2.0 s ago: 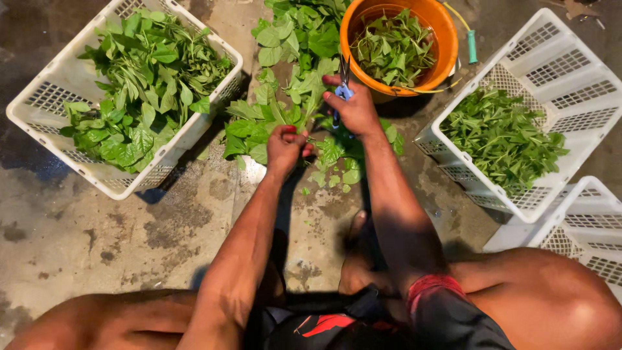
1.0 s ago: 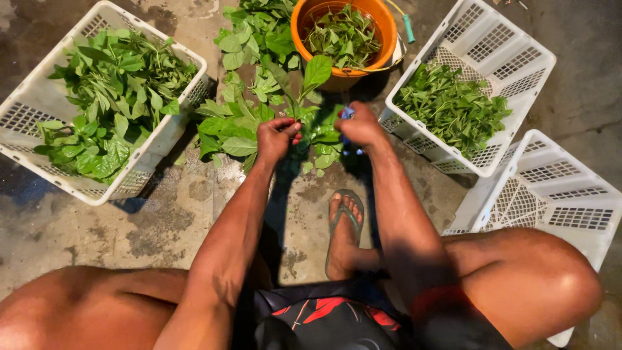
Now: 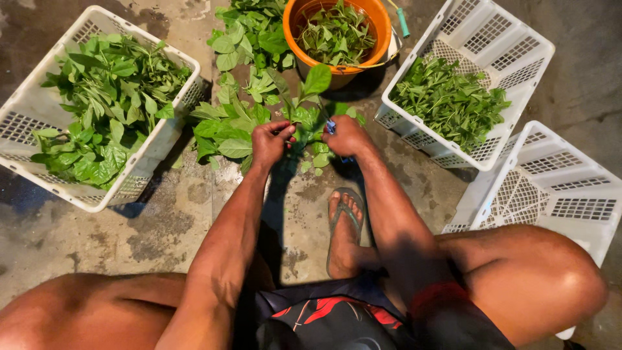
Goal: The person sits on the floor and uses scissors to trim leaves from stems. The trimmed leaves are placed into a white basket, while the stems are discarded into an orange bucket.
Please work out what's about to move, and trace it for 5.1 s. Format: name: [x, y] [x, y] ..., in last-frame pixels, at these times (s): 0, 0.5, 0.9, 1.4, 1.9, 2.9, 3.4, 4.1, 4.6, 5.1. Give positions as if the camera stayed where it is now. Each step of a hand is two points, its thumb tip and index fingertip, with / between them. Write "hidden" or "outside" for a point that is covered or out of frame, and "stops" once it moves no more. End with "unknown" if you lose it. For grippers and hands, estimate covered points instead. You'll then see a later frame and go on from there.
blue-handled scissors: [330, 126] [336, 120] [322, 137] [324, 134] [329, 127] [332, 125] [336, 127] [347, 86] [283, 143] [291, 125]
leafy green sprig: [302, 100] [305, 108] [303, 107] [314, 115] [314, 120] [308, 133] [313, 146] hidden hidden hidden
leafy green sprig: hidden hidden hidden hidden hidden hidden hidden [256, 135] [254, 129] [275, 107]
left hand: [293, 128]/[291, 123] [296, 133]/[295, 130] [294, 133]/[295, 131] [297, 139]/[300, 137] [297, 142]/[298, 143] [289, 146]/[290, 141] [291, 154]/[292, 152] [284, 149]/[285, 158] [256, 143]/[269, 156] [264, 142]/[268, 141]
right hand: [323, 137]/[329, 132] [328, 137]/[336, 132] [321, 156]/[327, 147] [322, 153]/[329, 144] [325, 149]/[331, 127] [344, 142]/[332, 124] [328, 146]/[328, 132] [326, 89]/[331, 82] [276, 148]/[280, 145] [278, 130]/[281, 133]

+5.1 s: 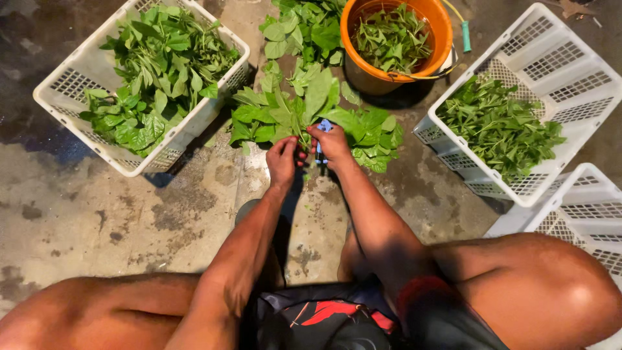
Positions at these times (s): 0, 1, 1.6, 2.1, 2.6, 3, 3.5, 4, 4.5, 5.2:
blue-handled scissors: [324, 126] [343, 119] [342, 132] [344, 134] [326, 141] [331, 138] [329, 147] [344, 139] [343, 131] [346, 144]
leafy green sprig: [311, 105] [317, 103] [330, 104] [311, 97] [305, 100] [316, 104] [307, 102] [317, 108] [322, 113] [327, 132]
left hand: [293, 139]/[298, 138] [317, 122]/[317, 124] [324, 128]/[323, 124] [308, 118]/[302, 115] [303, 120]/[296, 116] [313, 126]/[306, 122] [310, 123]/[303, 120] [310, 131]/[310, 123] [312, 139]/[313, 134] [318, 149]/[320, 149]
right hand: [309, 129]/[312, 133] [322, 129]/[323, 127] [328, 125]/[329, 125] [333, 129]/[332, 133] [314, 155]/[317, 149] [318, 150]/[323, 148] [320, 164]/[327, 160] [345, 156]/[341, 142] [352, 145]/[349, 137] [347, 157]/[344, 146]

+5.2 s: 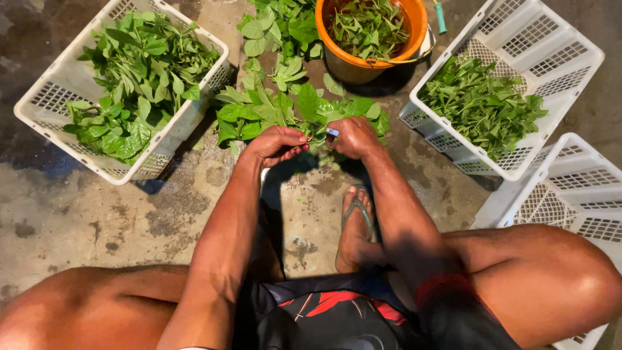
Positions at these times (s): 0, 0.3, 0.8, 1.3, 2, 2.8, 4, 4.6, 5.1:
blue-handled scissors: [331, 132] [340, 135] [379, 79] [312, 128] [336, 115] [325, 122] [342, 117] [346, 114] [335, 127]
leafy green sprig: [311, 122] [321, 150] [367, 59] hidden hidden hidden hidden hidden hidden
leafy green sprig: hidden hidden [275, 122] [281, 110] [294, 94] [312, 107] [317, 111] [324, 118] [319, 129]
left hand: [303, 140]/[306, 140] [310, 154]/[311, 150] [302, 147]/[302, 155] [286, 130]/[291, 134] [284, 118]/[281, 108] [291, 115]/[293, 107] [299, 115]/[302, 109] [308, 125]/[312, 124] [309, 129]/[313, 127]
right hand: [333, 145]/[329, 135] [330, 144]/[328, 144] [365, 74]/[362, 70] [308, 138]/[306, 126] [328, 124]/[338, 114] [317, 127]/[325, 130] [336, 133]/[340, 121] [342, 131]/[347, 123] [337, 148]/[337, 141]

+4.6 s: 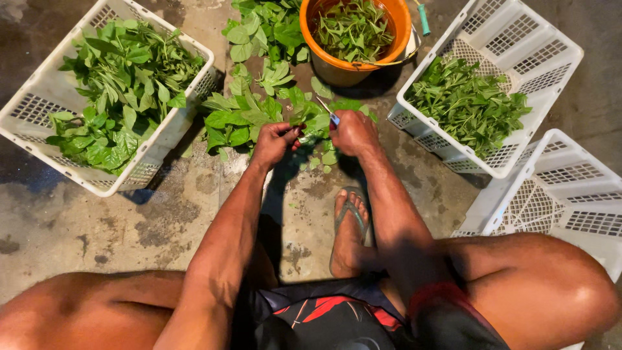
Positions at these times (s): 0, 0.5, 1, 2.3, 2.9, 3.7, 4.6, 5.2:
blue-handled scissors: [334, 119] [324, 131] [340, 119] [295, 119] [299, 119] [313, 114] [326, 125] [325, 130]
leafy green sprig: [313, 122] [309, 133] [318, 149] hidden hidden hidden hidden hidden
leafy green sprig: hidden hidden hidden [269, 113] [270, 109] [271, 96] [289, 97] [298, 106]
left hand: [298, 131]/[302, 129] [299, 134]/[303, 132] [301, 151]/[306, 151] [301, 157]/[290, 139] [302, 160]/[299, 149] [273, 120]/[273, 120] [286, 112]/[286, 107] [295, 119]/[294, 112]
right hand: [332, 135]/[336, 127] [327, 151]/[327, 145] [332, 129]/[335, 120] [289, 124]/[293, 121] [288, 123]/[291, 125] [298, 114]/[299, 115] [320, 142]/[322, 129] [319, 146]/[324, 136]

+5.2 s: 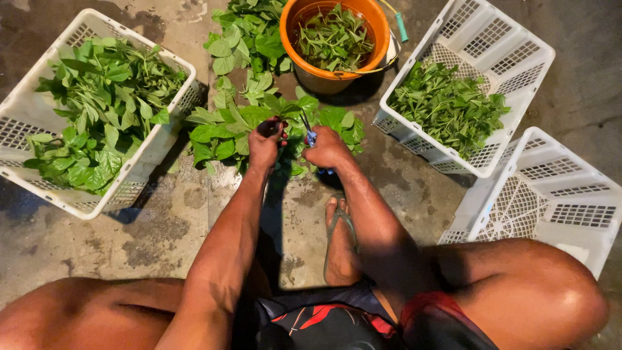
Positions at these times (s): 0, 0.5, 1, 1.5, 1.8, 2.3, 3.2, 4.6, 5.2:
blue-handled scissors: [311, 137] [322, 129] [320, 132] [326, 133] [329, 136] [326, 138] [318, 154] [317, 137] [331, 129]
leafy green sprig: [284, 115] [292, 115] [293, 118] [298, 123] [301, 123] [307, 127] [300, 153] hidden hidden
leafy green sprig: hidden hidden hidden hidden hidden hidden hidden [263, 142] [281, 129]
left hand: [281, 127]/[280, 120] [286, 128]/[289, 128] [287, 130]/[290, 128] [289, 136]/[292, 137] [289, 139]/[292, 139] [292, 145]/[295, 150] [287, 162]/[286, 167] [256, 166]/[258, 162] [280, 148]/[279, 147]
right hand: [306, 153]/[310, 142] [321, 147]/[325, 137] [320, 148]/[323, 129] [329, 152]/[326, 135] [328, 159]/[332, 148] [326, 159]/[329, 149] [322, 173]/[319, 163] [301, 143]/[302, 138] [317, 131]/[317, 126]

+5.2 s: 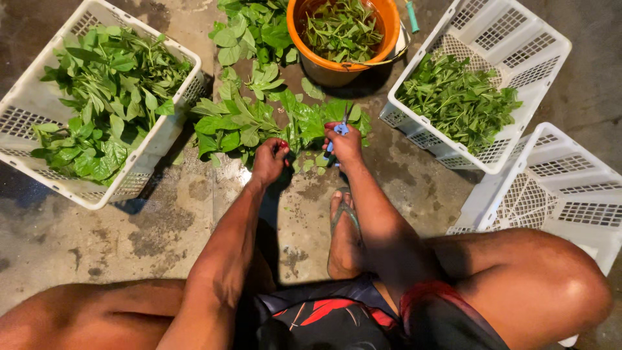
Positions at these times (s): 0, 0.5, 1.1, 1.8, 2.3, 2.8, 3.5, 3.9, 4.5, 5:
blue-handled scissors: [340, 129] [327, 133] [332, 126] [333, 133] [330, 132] [325, 146] [334, 124] [309, 115] [285, 126] [308, 121]
leafy green sprig: [290, 128] [297, 109] [304, 113] [306, 122] [308, 127] [310, 146] [319, 138] hidden hidden hidden
leafy green sprig: hidden hidden hidden hidden hidden hidden hidden [268, 129] [263, 122] [267, 108]
left hand: [289, 148]/[287, 147] [287, 123]/[288, 120] [289, 128]/[291, 128] [292, 130]/[294, 130] [295, 132]/[296, 133] [299, 148]/[298, 155] [292, 156]/[295, 162] [297, 174]/[296, 171] [301, 173]/[301, 171] [290, 146]/[294, 148]
right hand: [326, 132]/[326, 127] [321, 149]/[322, 141] [339, 143]/[336, 130] [340, 151]/[333, 139] [333, 148]/[331, 140] [328, 157]/[325, 145] [319, 132]/[320, 132] [298, 120]/[299, 116] [283, 133]/[284, 128] [291, 130]/[292, 126]

